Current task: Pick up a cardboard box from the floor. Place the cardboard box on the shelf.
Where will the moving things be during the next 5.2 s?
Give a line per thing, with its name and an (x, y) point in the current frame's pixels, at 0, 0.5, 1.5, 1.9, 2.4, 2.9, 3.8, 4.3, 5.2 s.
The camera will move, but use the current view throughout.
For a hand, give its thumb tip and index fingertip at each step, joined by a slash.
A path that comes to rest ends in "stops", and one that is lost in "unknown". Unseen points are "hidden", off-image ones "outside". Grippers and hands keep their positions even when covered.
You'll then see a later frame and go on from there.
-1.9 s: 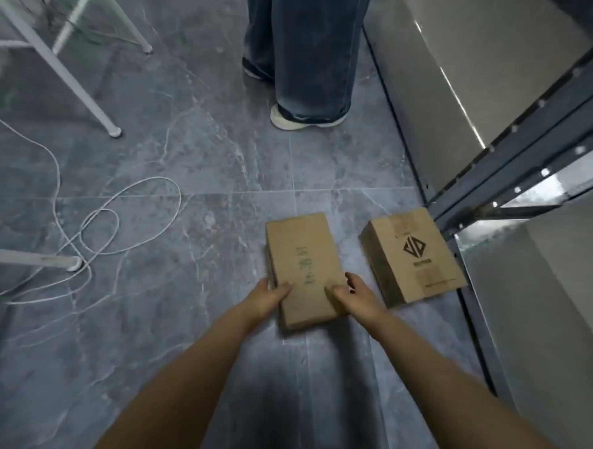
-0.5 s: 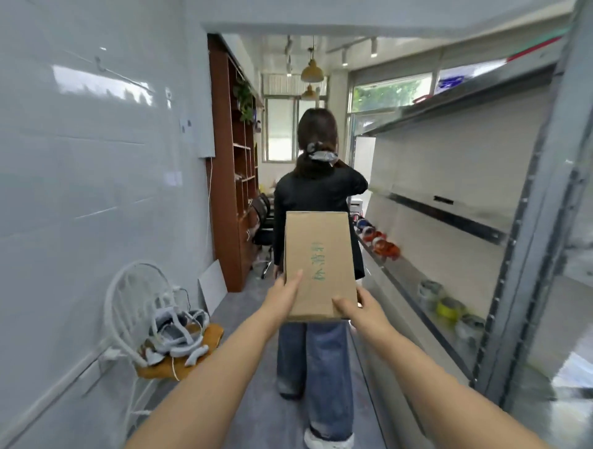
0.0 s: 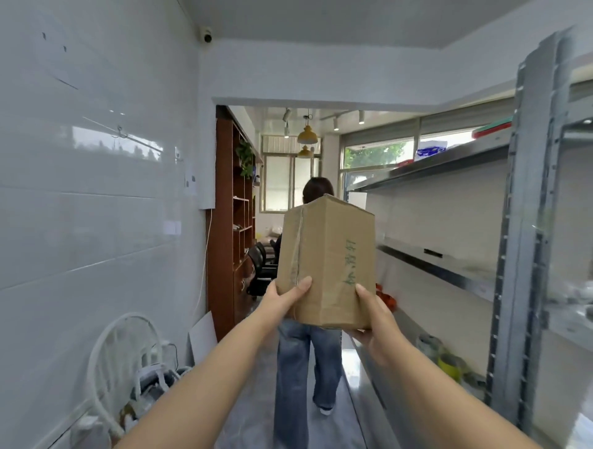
cardboard box with green handwriting and barcode label: (327, 262) (335, 261) (368, 282) (427, 288) (531, 301) outside hidden hidden hidden
left hand: (312, 276)/(288, 278) (300, 264)/(315, 272) (333, 277)/(345, 280) (390, 285)/(403, 293) (485, 290)/(506, 303) outside unknown
right hand: (354, 288)/(350, 287) (374, 270)/(356, 277) (393, 290)/(376, 295) (464, 301)/(448, 312) outside/(561, 320) outside unknown

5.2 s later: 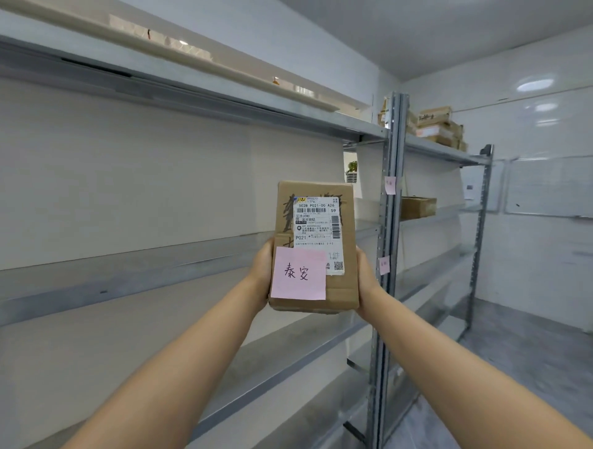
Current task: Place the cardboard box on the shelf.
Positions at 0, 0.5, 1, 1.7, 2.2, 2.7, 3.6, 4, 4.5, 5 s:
cardboard box with green handwriting and barcode label: (315, 247) (361, 238) (384, 239) (406, 260) (386, 270) (362, 280) (349, 283) (348, 286) (351, 290) (348, 295)
left hand: (288, 238)/(308, 245) (333, 223)/(353, 229) (364, 227)/(381, 233) (392, 251)/(408, 254) (374, 264)/(386, 265) (349, 281)/(360, 282) (340, 280)/(343, 288) (346, 284)/(342, 293) (337, 288)/(330, 293) (337, 295)/(338, 299)
right hand: (345, 246)/(324, 254) (388, 240)/(373, 243) (406, 237)/(395, 243) (423, 257)/(414, 262) (399, 268)/(391, 272) (371, 279)/(368, 284) (370, 281)/(359, 292) (363, 282)/(357, 292) (361, 278)/(358, 289) (362, 284)/(354, 293)

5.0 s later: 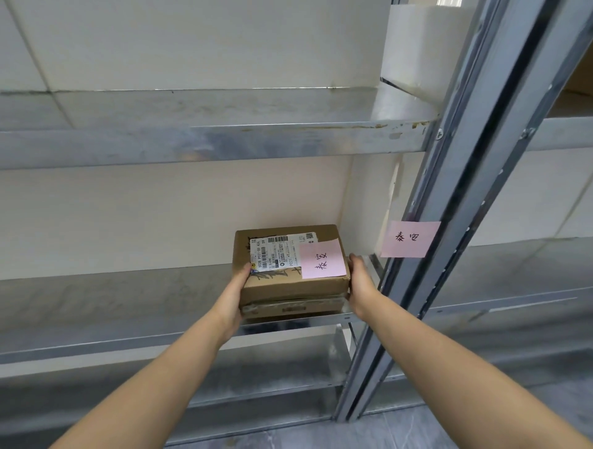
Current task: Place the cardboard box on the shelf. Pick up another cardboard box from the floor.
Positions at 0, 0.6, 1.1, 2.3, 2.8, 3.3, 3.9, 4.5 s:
cardboard box with green handwriting and barcode label: (291, 268) (303, 272) (299, 272) (278, 298) hidden hidden hidden hidden
left hand: (251, 264)/(263, 268) (264, 261)/(269, 268) (238, 236)/(232, 237) outside unknown
right hand: (351, 255)/(330, 262) (360, 261)/(338, 269) (345, 229)/(348, 220) outside/(11, 339) outside unknown

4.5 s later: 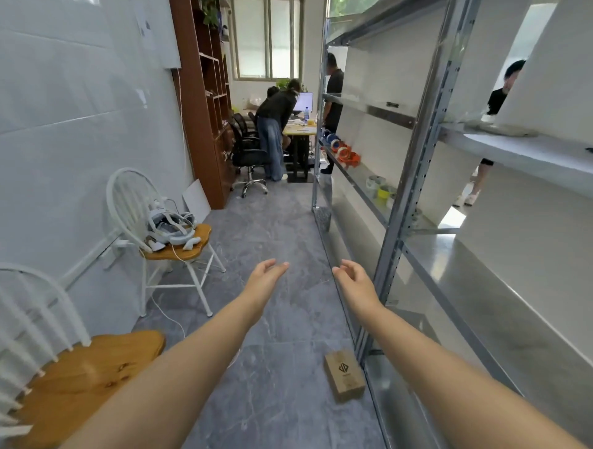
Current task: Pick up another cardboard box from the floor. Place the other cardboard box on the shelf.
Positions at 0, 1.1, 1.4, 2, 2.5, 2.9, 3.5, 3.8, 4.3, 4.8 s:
cardboard box with black diamond logo and 7786 label: (345, 374) (345, 374) (345, 374) (342, 373) (339, 367) (319, 304) (319, 159) (320, 124) (315, 91) (305, 81)
left hand: (286, 260)/(276, 259) (310, 258)/(302, 260) (312, 290)/(305, 292) (325, 359)/(320, 358) (336, 369)/(328, 365) (316, 308)/(308, 304) (305, 158)/(299, 159) (312, 129)/(297, 121) (299, 92)/(276, 96) (291, 83)/(303, 90)
right hand: (334, 267)/(341, 259) (331, 262)/(339, 263) (339, 294)/(345, 295) (344, 362)/(351, 360) (346, 371)/(351, 368) (331, 306)/(335, 303) (335, 165)/(340, 159) (335, 134)/(341, 129) (326, 97)/(333, 102) (303, 98)/(321, 83)

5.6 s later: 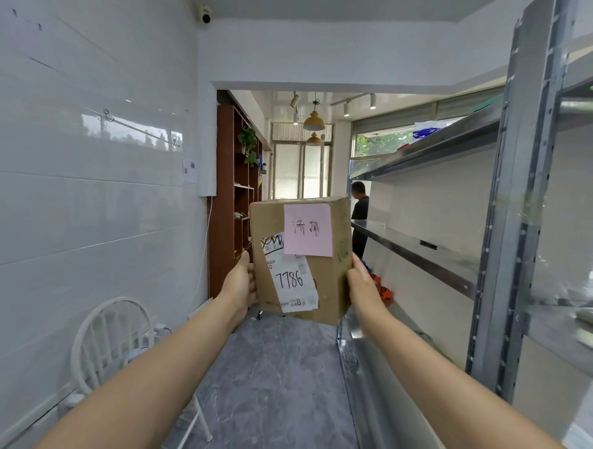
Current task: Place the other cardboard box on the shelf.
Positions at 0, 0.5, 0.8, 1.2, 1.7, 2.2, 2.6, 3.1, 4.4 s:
cardboard box with black diamond logo and 7786 label: (301, 259) (338, 274) (371, 282) (408, 286) outside hidden hidden hidden hidden
left hand: (252, 253)/(270, 268) (298, 255)/(322, 268) (331, 264)/(353, 276) (367, 267)/(387, 282) (533, 268)/(587, 299) unknown
right hand: (347, 269)/(336, 248) (370, 276)/(354, 282) (412, 281)/(403, 275) (462, 287)/(455, 283) outside unknown

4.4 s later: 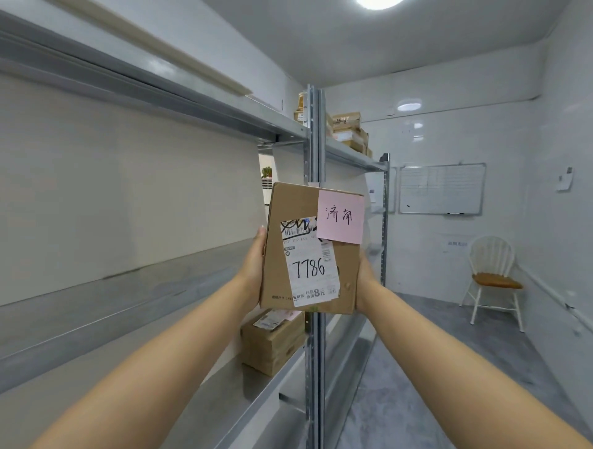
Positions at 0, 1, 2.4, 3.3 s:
cardboard box with black diamond logo and 7786 label: (312, 248) (300, 209) (260, 208) (275, 228)
left hand: (264, 228)/(300, 242) (279, 198)/(297, 205) (256, 193)/(224, 206) (261, 219)/(266, 222)
right hand: (343, 243)/(324, 256) (316, 203)/(305, 212) (274, 207)/(265, 208) (283, 211)/(282, 216)

